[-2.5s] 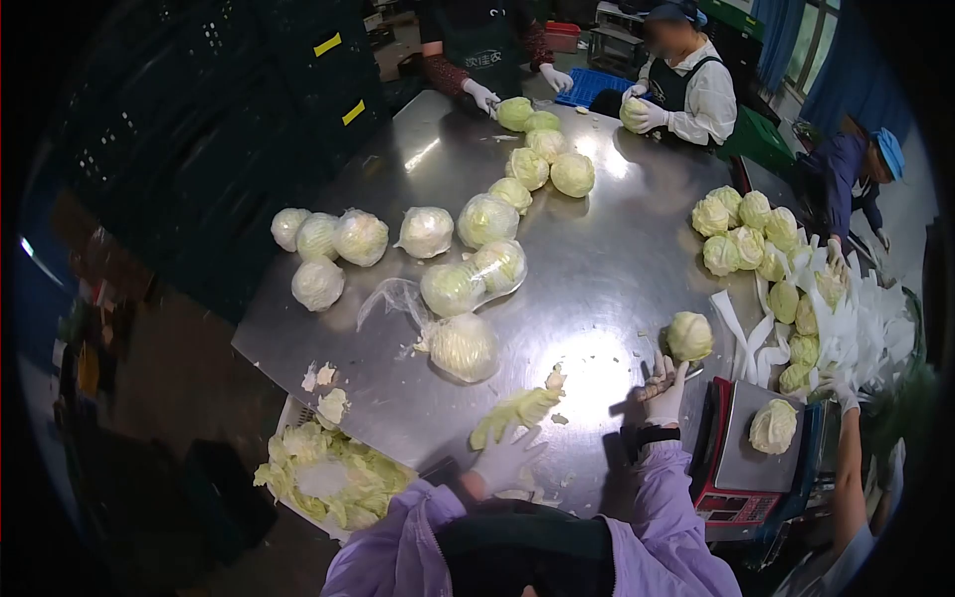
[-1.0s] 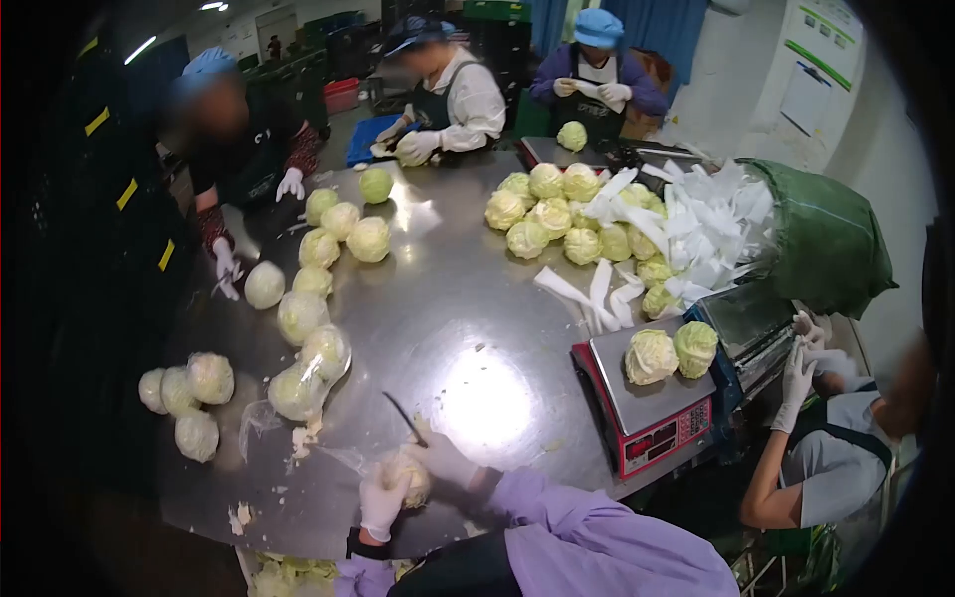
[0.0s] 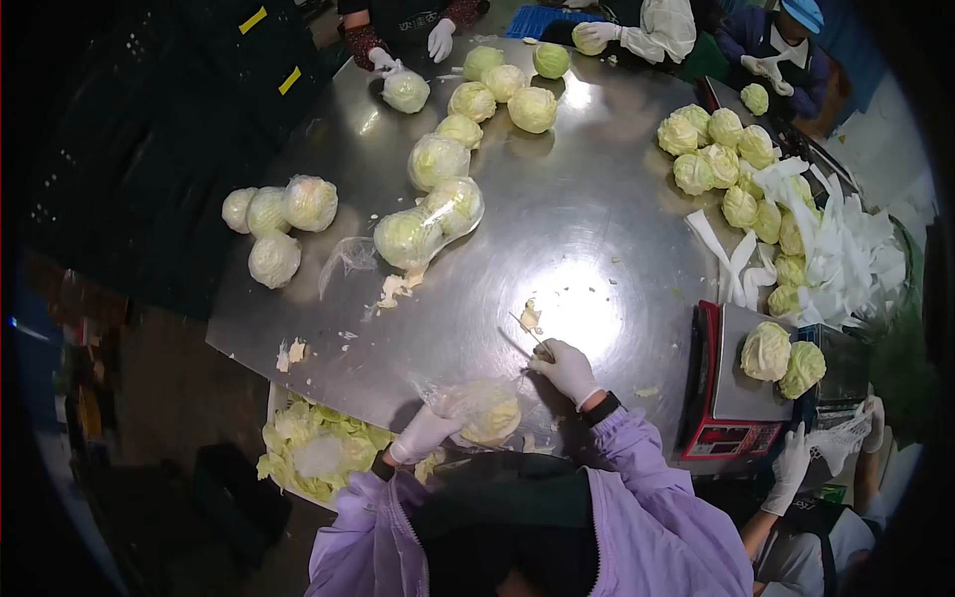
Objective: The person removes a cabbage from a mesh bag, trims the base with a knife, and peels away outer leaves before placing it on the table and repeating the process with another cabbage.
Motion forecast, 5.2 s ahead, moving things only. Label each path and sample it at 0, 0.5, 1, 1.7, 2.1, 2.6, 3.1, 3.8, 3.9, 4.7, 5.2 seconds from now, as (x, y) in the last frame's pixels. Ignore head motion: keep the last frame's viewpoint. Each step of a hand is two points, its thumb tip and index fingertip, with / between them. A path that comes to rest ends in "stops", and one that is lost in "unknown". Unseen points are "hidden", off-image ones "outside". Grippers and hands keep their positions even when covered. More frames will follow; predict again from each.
curved knife: (531, 337) (504, 378) (523, 358) (549, 340) (515, 389) (516, 370) (518, 344) (482, 353) (479, 352) (511, 334) (481, 362)
pale yellow cabbage: (486, 412) (483, 420) (502, 389) (511, 355) (484, 394) (493, 361) (497, 355) (474, 365) (472, 362) (478, 371) (469, 384)
mesh sleeve with plastic wrap: (475, 403) (461, 372) (302, 369) (320, 456) stops
left hand: (467, 420)/(470, 395) (442, 371)/(456, 369) (284, 398)/(287, 384) (492, 386)/(496, 337) (488, 425)/(458, 357) (512, 373)/(470, 336) (520, 351)/(479, 336) (489, 384)/(453, 342) (487, 382)/(455, 343) (482, 394)/(449, 341) (482, 407)/(440, 362)
right hand: (530, 365)/(541, 356) (502, 424)/(509, 376) (511, 392)/(517, 364) (539, 330)/(528, 355) (504, 380)/(496, 402) (530, 396)/(528, 371) (531, 359)/(533, 354) (497, 367)/(501, 336) (491, 367)/(496, 334) (517, 342)/(523, 340) (487, 375)/(491, 347)

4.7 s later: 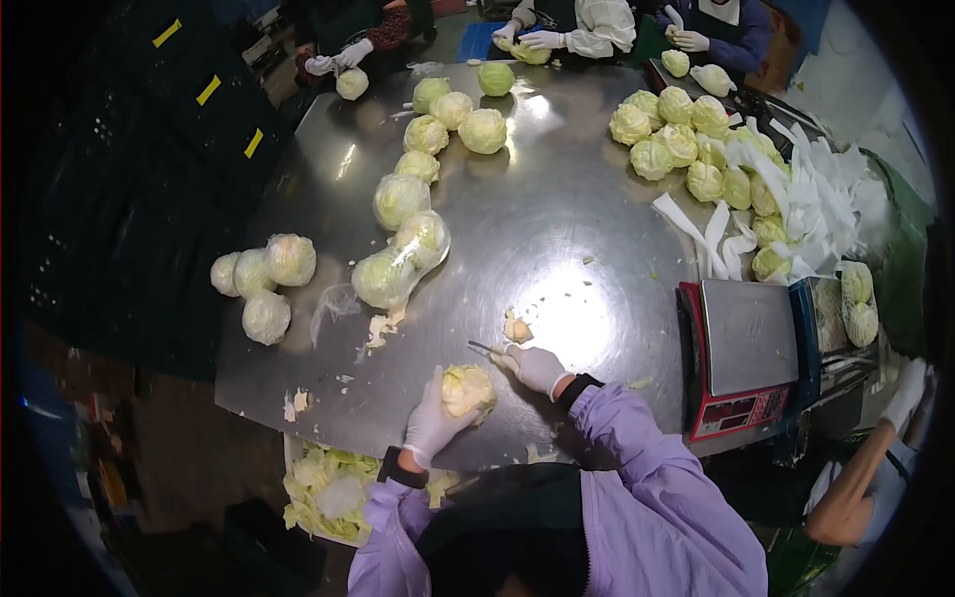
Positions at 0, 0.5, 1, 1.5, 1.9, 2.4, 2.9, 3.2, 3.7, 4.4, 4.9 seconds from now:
curved knife: (494, 352) (466, 383) (465, 360) (485, 352) (502, 339) (452, 367) (530, 326) (488, 356) (497, 367) (590, 341) (503, 280)
pale yellow cabbage: (467, 393) (454, 404) (463, 401) (437, 431) (406, 405) (440, 414) (414, 431) (434, 400) (424, 404) (580, 291) (689, 201)
loose cabbage leaves: hidden hidden (481, 361) (482, 381) (492, 376) (493, 338) (495, 354) (494, 345) (494, 345) (493, 339) (417, 406)
left hand: (474, 413)/(435, 369) (476, 426)/(429, 389) (476, 425)/(435, 379) (455, 457)/(413, 414) (412, 417)/(401, 394) (458, 433)/(436, 385) (399, 426)/(429, 398) (405, 413)/(423, 379) (378, 397)/(423, 365) (538, 371)/(524, 328) (426, 408)/(411, 382)
right hand: (500, 358)/(507, 356) (473, 395)/(473, 368) (479, 374)/(478, 372) (494, 372)/(500, 369) (519, 363)/(522, 355) (453, 406)/(465, 375) (510, 343)/(505, 345) (466, 408)/(457, 373) (476, 415)/(478, 381) (614, 293)/(584, 302) (497, 300)/(493, 298)

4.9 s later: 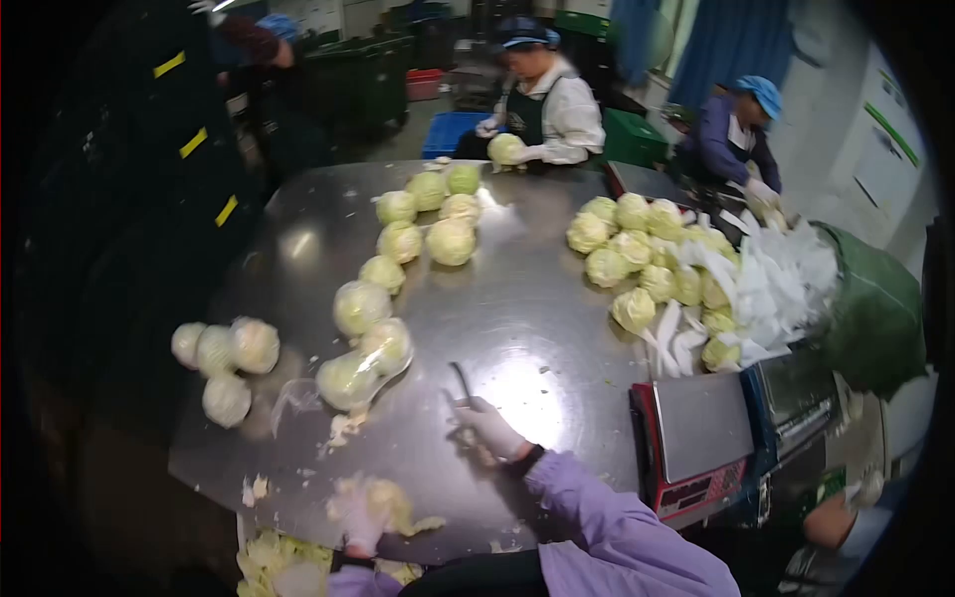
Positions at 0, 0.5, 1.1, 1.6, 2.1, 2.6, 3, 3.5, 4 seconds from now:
curved knife: (467, 394) (374, 362) (439, 440) (405, 424) (503, 437) (485, 431) (469, 439) (484, 431) (476, 427)
light green cabbage: (385, 345) (385, 345) (385, 350) (452, 451) (482, 467) (478, 488) (471, 490) (473, 478) (466, 462)
light green cabbage: (348, 381) (348, 381) (350, 384) (409, 480) (403, 490) (420, 522) (432, 540) (409, 513) (407, 453)
long mesh bag with plastic wrap: (367, 364) (367, 364) (368, 369) (431, 466) (442, 479) (449, 505) (449, 515) (441, 496) (437, 458)
left hand: (391, 507)/(374, 482) (284, 456)/(240, 437) (349, 384)/(329, 363) (414, 506)/(395, 463) (470, 495)/(428, 452) (414, 525)/(400, 488) (444, 544)/(407, 510) (407, 511)/(405, 496) (456, 485)/(443, 465)
right hand: (461, 412)/(457, 410) (384, 378)/(385, 374) (445, 450)/(449, 449) (429, 432)/(430, 425) (491, 444)/(499, 452) (479, 457)/(484, 461) (467, 460)/(474, 459) (488, 447)/(495, 447) (494, 445)/(494, 439)

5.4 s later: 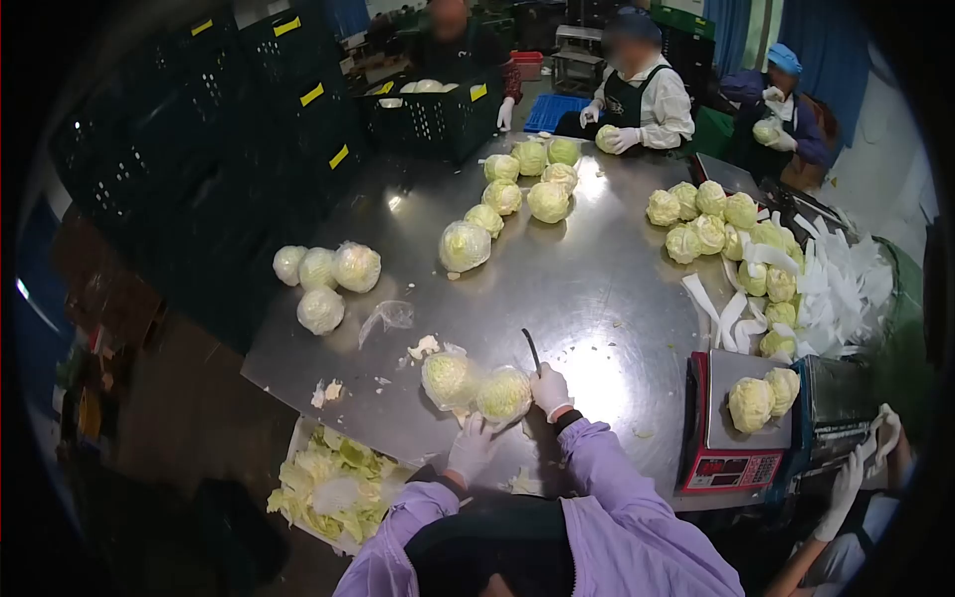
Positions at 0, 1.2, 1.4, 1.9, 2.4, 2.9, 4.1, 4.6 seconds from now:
curved knife: (534, 355) (558, 394) (557, 409) (572, 385) (579, 365) (618, 404) (587, 407) (586, 426)
light green cabbage: (503, 396) (523, 431) (522, 450) (532, 437) (551, 420) (580, 435) (567, 462) (559, 470)
light green cabbage: (449, 379) (516, 369) (536, 374) (536, 377) (526, 369) (528, 416) (553, 436) (582, 395)
long mesh bag with plastic wrap: (476, 388) (516, 404) (524, 418) (532, 415) (536, 402) (551, 424) (558, 445) (557, 430)
left hand: (500, 445)/(495, 421) (533, 446)/(522, 402) (525, 460)/(525, 424) (525, 459)/(505, 415) (534, 440)/(542, 412) (575, 399)/(580, 409) (564, 447)/(565, 440) (542, 429)/(553, 423)
right hand: (533, 371)/(537, 371) (550, 415)/(556, 424) (552, 432)/(557, 441) (565, 395)/(568, 408) (575, 378)/(584, 394) (599, 434)/(604, 416) (577, 432)/(566, 437) (584, 415)/(589, 409)

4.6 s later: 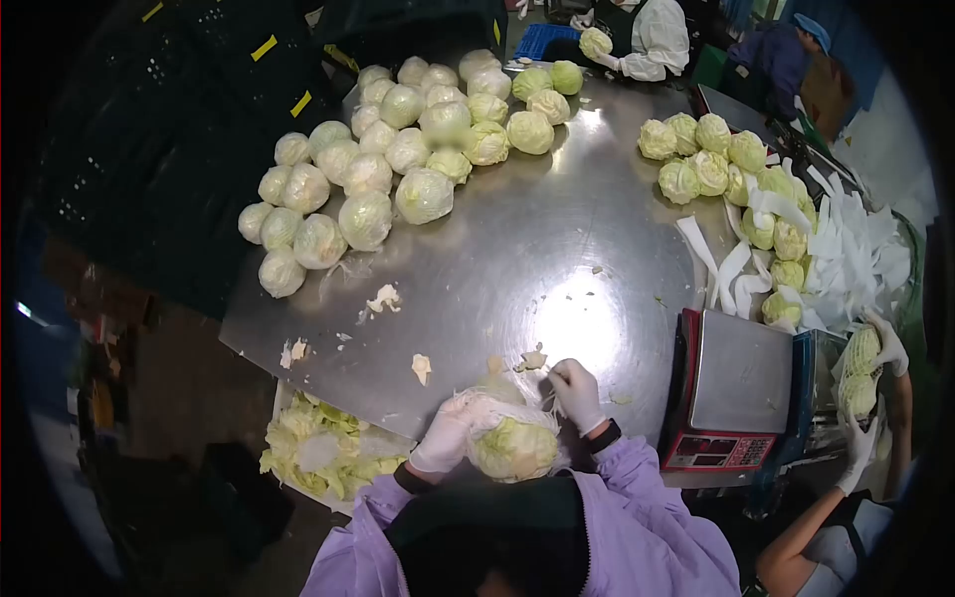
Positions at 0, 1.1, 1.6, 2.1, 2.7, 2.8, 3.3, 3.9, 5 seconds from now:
curved knife: (552, 391) (580, 361) (520, 402) (502, 421) (498, 388) (499, 373) (523, 393) hidden (521, 320)
light green cabbage: (513, 445) (548, 352) (463, 420) (471, 417) (465, 412) (469, 403) (434, 396) (620, 282) (741, 239)
light green cabbage: (489, 400) (368, 287) (310, 309) (310, 309) (310, 309) (310, 309) (310, 309) (312, 316) (363, 313)
long mesh bag with plastic wrap: (501, 407) (379, 295) (319, 333) (319, 333) (319, 333) (319, 333) (319, 333) (313, 331) (341, 310)
left hand: (486, 405)/(501, 397) (394, 295)/(388, 291) (473, 438)/(447, 391) (491, 432)/(447, 398) (475, 441)/(424, 383) (476, 449)/(429, 376) (436, 443)/(393, 362) (340, 345)/(303, 325) (316, 314)/(326, 295)
right hand: (551, 379)/(556, 372) (588, 348)/(557, 351) (502, 410)/(506, 386) (522, 443)/(522, 431) (510, 398)/(493, 412) (509, 385)/(485, 391) (510, 388)/(494, 374) (643, 296)/(623, 284) (508, 344)/(502, 343)

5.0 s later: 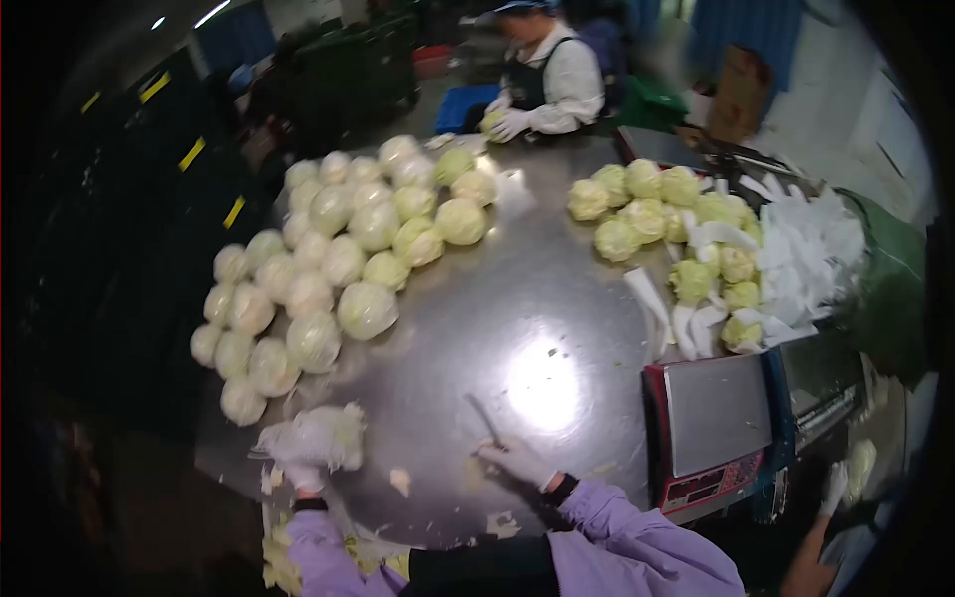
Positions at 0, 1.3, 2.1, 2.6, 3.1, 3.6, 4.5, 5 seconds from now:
curved knife: (486, 424) (488, 456) (491, 460) (514, 482) (496, 465) (539, 462) (502, 479) (509, 441)
light green cabbage: (331, 437) (476, 500) (469, 510) (467, 530) (477, 517) (477, 489) (475, 493) (469, 493)
long mesh bag with plastic wrap: (310, 439) (357, 532) (321, 573) stops
small piece of mesh wrap: hidden (477, 513) (477, 518) (481, 533) (344, 554) hidden hidden hidden
left hand: (287, 444)/(292, 424) (365, 529)/(342, 500) (478, 511)/(460, 480) (473, 533)/(470, 530) (332, 562)/(300, 539) (494, 504)/(456, 462) (461, 509)/(431, 480) (473, 514)/(436, 475)
right hand: (480, 450)/(473, 448) (483, 470)/(482, 459) (498, 476)/(502, 474) (502, 514)/(499, 512) (493, 495)/(485, 487) (530, 481)/(527, 468) (511, 493)/(504, 489) (505, 463)/(494, 455)

